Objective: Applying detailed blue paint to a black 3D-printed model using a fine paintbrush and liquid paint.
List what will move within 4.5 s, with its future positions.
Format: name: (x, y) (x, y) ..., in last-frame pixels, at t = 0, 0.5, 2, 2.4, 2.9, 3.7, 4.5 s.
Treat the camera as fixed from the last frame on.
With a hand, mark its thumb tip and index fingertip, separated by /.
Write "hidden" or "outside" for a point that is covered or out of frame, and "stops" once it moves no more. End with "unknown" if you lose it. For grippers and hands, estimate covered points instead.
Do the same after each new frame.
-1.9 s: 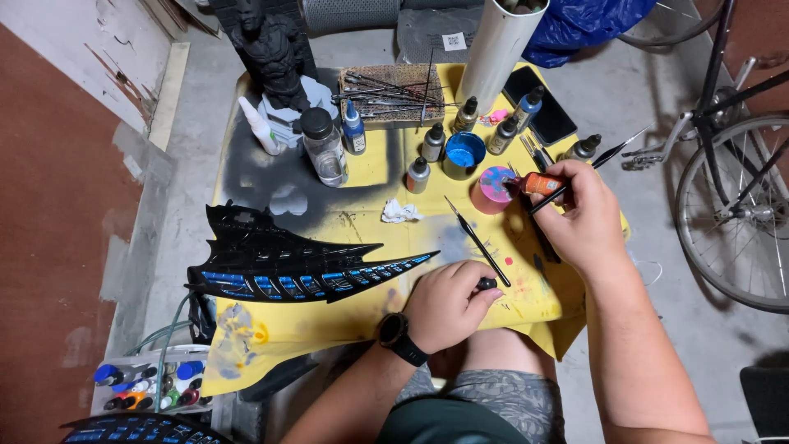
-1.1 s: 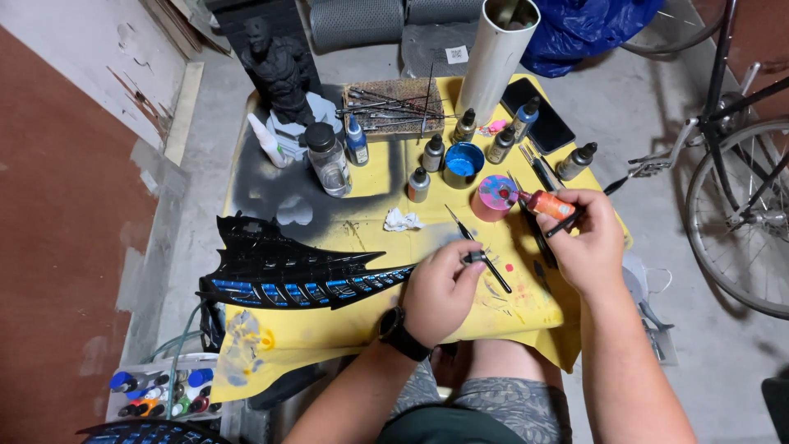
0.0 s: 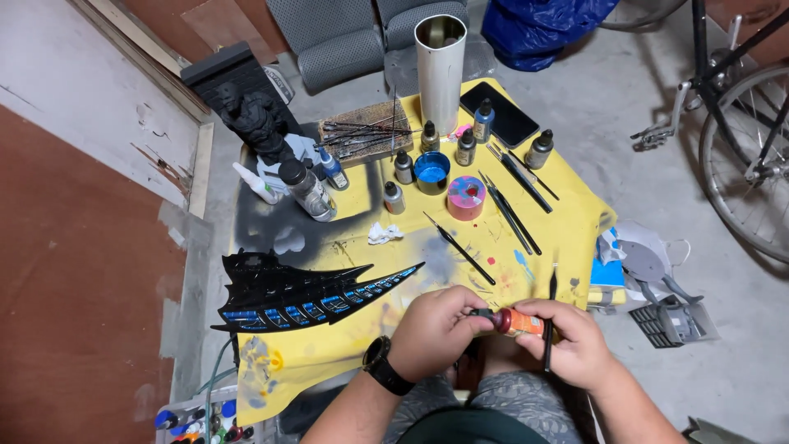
red paint dropper bottle: (518, 323) (522, 337) (535, 367) (515, 370) (535, 370) (428, 200) hidden
black cap of the red paint bottle: (482, 316) (487, 326) (495, 359) (499, 364) (505, 370) hidden hidden
black-handled paintbrush: (550, 321) (561, 323) (569, 383) (541, 349) (560, 350) (613, 326) hidden
left hand: (487, 321)/(484, 310) (495, 330)/(489, 326) (504, 370)/(501, 349) (503, 385)/(503, 368) (508, 383)/(509, 355) (412, 186)/(418, 192) outside
right hand: (519, 339)/(521, 310) (518, 357)/(524, 322) (536, 402)/(531, 340) (526, 357)/(512, 354) (535, 379)/(528, 351) (567, 337)/(578, 307) (487, 341)/(460, 335)

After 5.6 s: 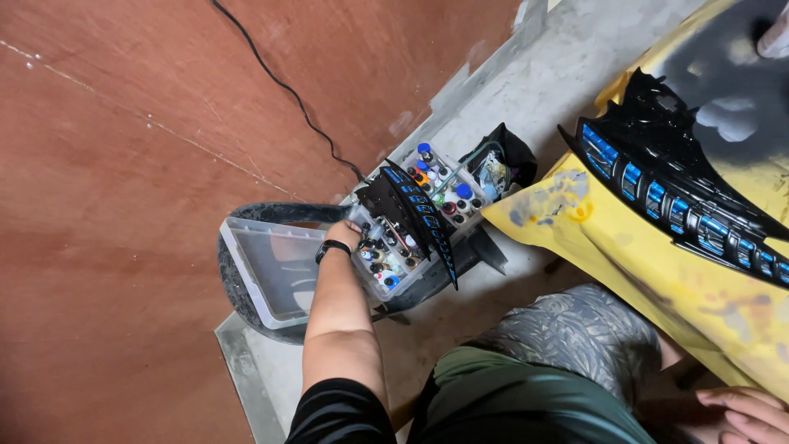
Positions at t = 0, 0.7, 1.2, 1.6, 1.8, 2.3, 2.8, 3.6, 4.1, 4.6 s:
left hand: (360, 238)/(361, 235) (357, 237)/(366, 240) (360, 247)/(358, 241) (369, 245)/(366, 239) (379, 250)/(370, 243) (383, 246)/(373, 246) (367, 248)/(362, 246) (368, 245)/(361, 243) (379, 272)/(368, 269) (345, 244)/(339, 247)
right hand: (726, 427)/(709, 392) (719, 427)/(712, 399) (732, 416)/(709, 397) (732, 414)/(707, 395) (714, 423)/(709, 390) (713, 421)/(707, 406) (714, 421)/(705, 406) (702, 427)/(698, 417) (703, 430)/(698, 416) outside/(707, 426)

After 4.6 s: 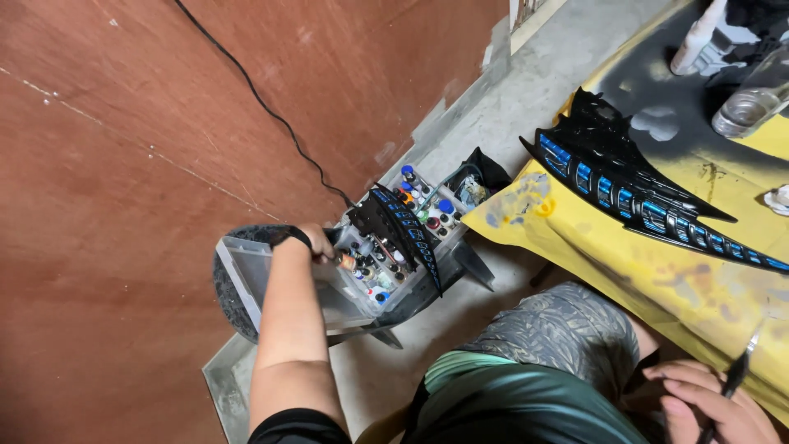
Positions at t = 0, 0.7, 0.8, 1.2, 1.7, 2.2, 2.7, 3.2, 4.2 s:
yellow paint dropper bottle: (346, 261) outside outside hidden outside outside outside outside outside
black-handled paintbrush: (732, 380) hidden hidden hidden hidden hidden outside outside outside
left hand: (333, 259)/(326, 261) (659, 353)/(663, 320) (691, 371)/(686, 351) outside outside outside outside outside outside
right hand: (681, 414)/(657, 381) outside outside unknown

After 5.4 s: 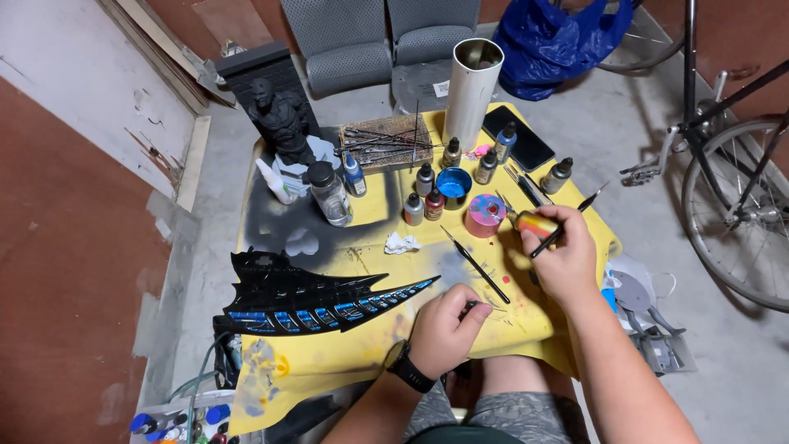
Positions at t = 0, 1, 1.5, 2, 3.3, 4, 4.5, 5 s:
yellow paint dropper bottle: (536, 226) (522, 213) (522, 213) (541, 254) (552, 335) (543, 362) (530, 358) (395, 222)
black cap of the yellow paint bottle: (472, 307) (475, 306) (478, 301) (481, 255) (515, 335) (524, 375) (499, 349) hidden
black-handled paintbrush: (570, 218) (554, 200) (555, 200) (572, 249) (590, 337) (576, 349) (553, 373) (589, 220)
left hand: (486, 306)/(475, 310) (484, 309)/(476, 304) (479, 307)/(484, 293) (478, 261)/(476, 247) (526, 338)/(521, 327) (531, 380)/(524, 365) (502, 354)/(500, 338) (401, 222)/(391, 217)
right hand: (528, 235)/(541, 213) (519, 221)/(530, 201) (519, 222)/(531, 201) (533, 260)/(552, 242) (548, 351)/(557, 327) (554, 342)/(535, 349) (523, 372)/(527, 342) (572, 213)/(569, 205)

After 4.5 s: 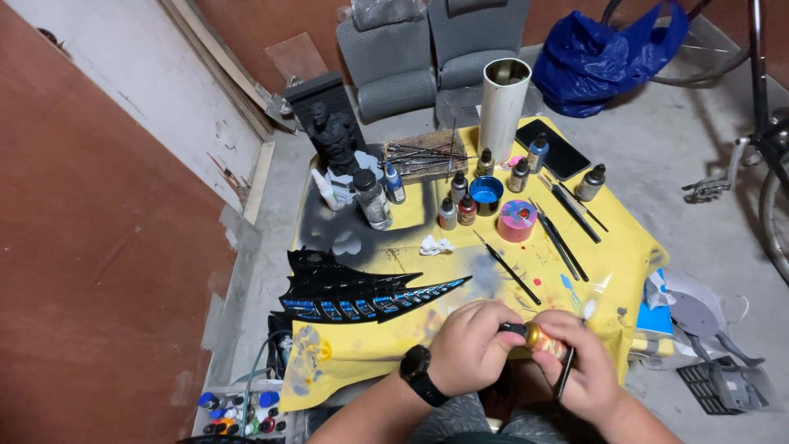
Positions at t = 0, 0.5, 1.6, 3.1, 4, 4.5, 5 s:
yellow paint dropper bottle: (547, 343) (426, 219) (407, 215) stops
black cap of the yellow paint bottle: (514, 329) hidden (405, 205) stops
black-handled paintbrush: (570, 358) (615, 220) (590, 219) (574, 221) stops
left hand: (517, 334)/(517, 321) (430, 219)/(421, 215) (516, 313)/(510, 314) (515, 316)/(493, 320) stops
right hand: (541, 357)/(544, 327) (597, 213)/(594, 206) (579, 214)/(572, 212) (561, 215)/(556, 216) stops

